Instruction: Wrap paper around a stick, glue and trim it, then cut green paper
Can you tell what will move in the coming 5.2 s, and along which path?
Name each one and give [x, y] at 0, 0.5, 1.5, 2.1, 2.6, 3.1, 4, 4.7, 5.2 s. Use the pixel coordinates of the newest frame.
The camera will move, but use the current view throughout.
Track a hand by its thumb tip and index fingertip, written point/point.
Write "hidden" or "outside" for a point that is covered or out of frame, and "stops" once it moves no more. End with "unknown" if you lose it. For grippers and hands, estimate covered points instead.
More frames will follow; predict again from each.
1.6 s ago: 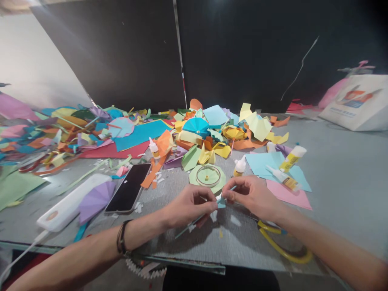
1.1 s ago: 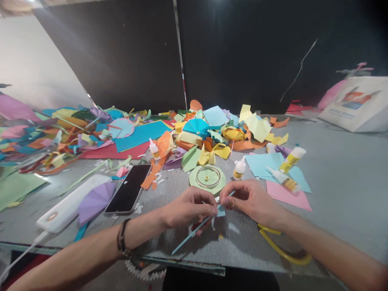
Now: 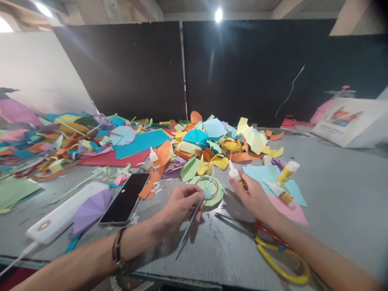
small white glue bottle with yellow label: [236, 176] [239, 194] [237, 201] [240, 197] stops
left hand: [207, 195]/[202, 202] [207, 197]/[203, 204] [210, 206]/[207, 214] stops
right hand: [230, 177]/[231, 182] [228, 192]/[230, 187] [226, 198]/[233, 200] [229, 195]/[234, 197] [230, 191]/[251, 207] [230, 190]/[249, 209] [231, 192]/[252, 210] stops

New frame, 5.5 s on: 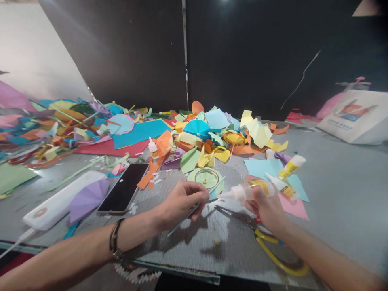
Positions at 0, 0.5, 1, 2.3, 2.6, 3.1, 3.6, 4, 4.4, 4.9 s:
light blue rolled paper stick: [197, 207] [197, 206] [197, 208] [196, 206] [197, 205] [197, 205] [194, 200] [194, 200] [201, 204] [206, 205]
small white glue bottle with yellow label: [250, 191] [246, 191] [242, 192] [243, 193] [243, 193] [247, 190] [249, 172] [244, 170] [245, 173] [242, 175]
left hand: [212, 195]/[205, 204] [212, 196]/[206, 205] [213, 196]/[206, 205] [211, 195]/[205, 203] [211, 194]/[204, 203] [212, 194]/[205, 204] [207, 188]/[201, 197] [205, 190]/[201, 198] [211, 199]/[204, 203] [215, 205]/[208, 211]
right hand: [251, 184]/[255, 202] [236, 182]/[247, 199] [232, 184]/[249, 202] [232, 185]/[251, 202] [233, 186]/[252, 203] [239, 183]/[254, 202] [254, 162]/[244, 169] [232, 173]/[235, 170] [235, 176]/[240, 165] [232, 183]/[231, 201]

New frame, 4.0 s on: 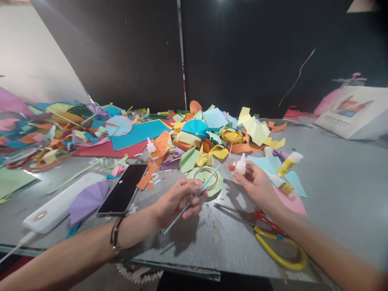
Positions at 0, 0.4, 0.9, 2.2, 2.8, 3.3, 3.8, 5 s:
light blue rolled paper stick: [193, 199] [200, 203] [205, 203] [202, 215] [201, 216] [199, 220] [198, 218] [195, 214]
left hand: [203, 188]/[200, 197] [209, 197]/[203, 202] [214, 203]/[207, 209] [218, 212]/[213, 215] [215, 213]/[215, 217] [214, 216]/[217, 220] [214, 216]/[218, 220] [208, 203]/[220, 245]
right hand: [230, 172]/[234, 168] [234, 174]/[238, 163] [230, 181]/[230, 199] [218, 202]/[220, 209] [217, 207]/[221, 209] [217, 207]/[218, 208] [214, 208]/[219, 212] [221, 199]/[221, 200]

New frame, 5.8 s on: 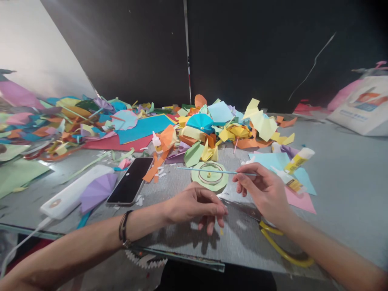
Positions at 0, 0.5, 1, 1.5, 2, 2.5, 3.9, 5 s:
light blue rolled paper stick: [215, 171] [216, 170] [217, 169] [216, 170] [215, 174] [208, 189] [208, 200] [208, 203]
left hand: [228, 210]/[227, 216] [222, 209]/[236, 205] [221, 221]/[235, 195] [223, 205]/[236, 196] [227, 209]/[221, 214] [227, 201]/[225, 204] [224, 197]/[222, 214] [228, 204]/[220, 222]
right hand: [237, 174]/[237, 175] [237, 173]/[238, 174] [240, 172]/[240, 173] [239, 172]/[239, 173] [236, 177]/[236, 178] [228, 185]/[228, 187] [222, 197]/[224, 198] [224, 202]/[224, 201]

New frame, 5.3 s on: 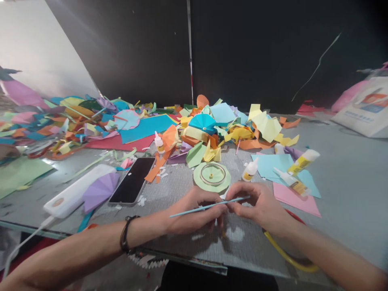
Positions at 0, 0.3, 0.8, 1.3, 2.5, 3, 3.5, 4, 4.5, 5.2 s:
light blue rolled paper stick: [210, 206] [210, 208] [210, 210] [210, 211] [208, 213] [210, 214] [209, 221] [206, 216] [204, 200] [206, 223]
left hand: [230, 207]/[223, 225] [230, 209]/[223, 227] [230, 210]/[222, 229] [229, 211]/[221, 230] [230, 213]/[221, 232] [230, 216]/[220, 234] [231, 226]/[226, 242] [231, 219]/[222, 237] [220, 189]/[223, 220] [230, 212]/[241, 240]
right hand: [227, 206]/[227, 204] [228, 210]/[229, 206] [229, 212]/[228, 207] [230, 210]/[228, 207] [230, 212]/[228, 209] [232, 216]/[235, 214] [234, 221]/[237, 222] [225, 192]/[228, 208] [230, 187]/[233, 199] [226, 197]/[228, 203]

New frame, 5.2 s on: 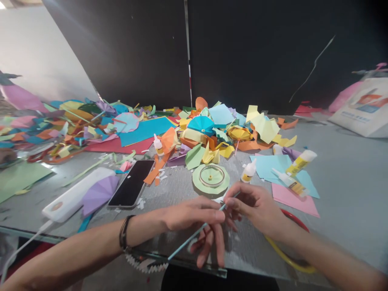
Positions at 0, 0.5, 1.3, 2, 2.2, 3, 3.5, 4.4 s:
light blue rolled paper stick: [204, 226] [199, 221] [197, 215] [206, 216] [207, 223] [208, 230] stops
scissors with red and yellow handles: [269, 236] [269, 236] [269, 226] [309, 236] [295, 234] [270, 242] [269, 241] [280, 232]
left hand: [228, 213]/[240, 242] [223, 209]/[231, 261] [226, 206]/[198, 238] [229, 216]/[200, 241] [230, 229]/[198, 247] [230, 240]/[196, 254] stops
right hand: [225, 199]/[227, 205] [230, 188]/[229, 185] [283, 239]/[285, 236] [295, 242]/[286, 211] [282, 238]/[276, 205] [255, 244]/[268, 240] [253, 243]/[270, 243] [264, 232]/[282, 248]

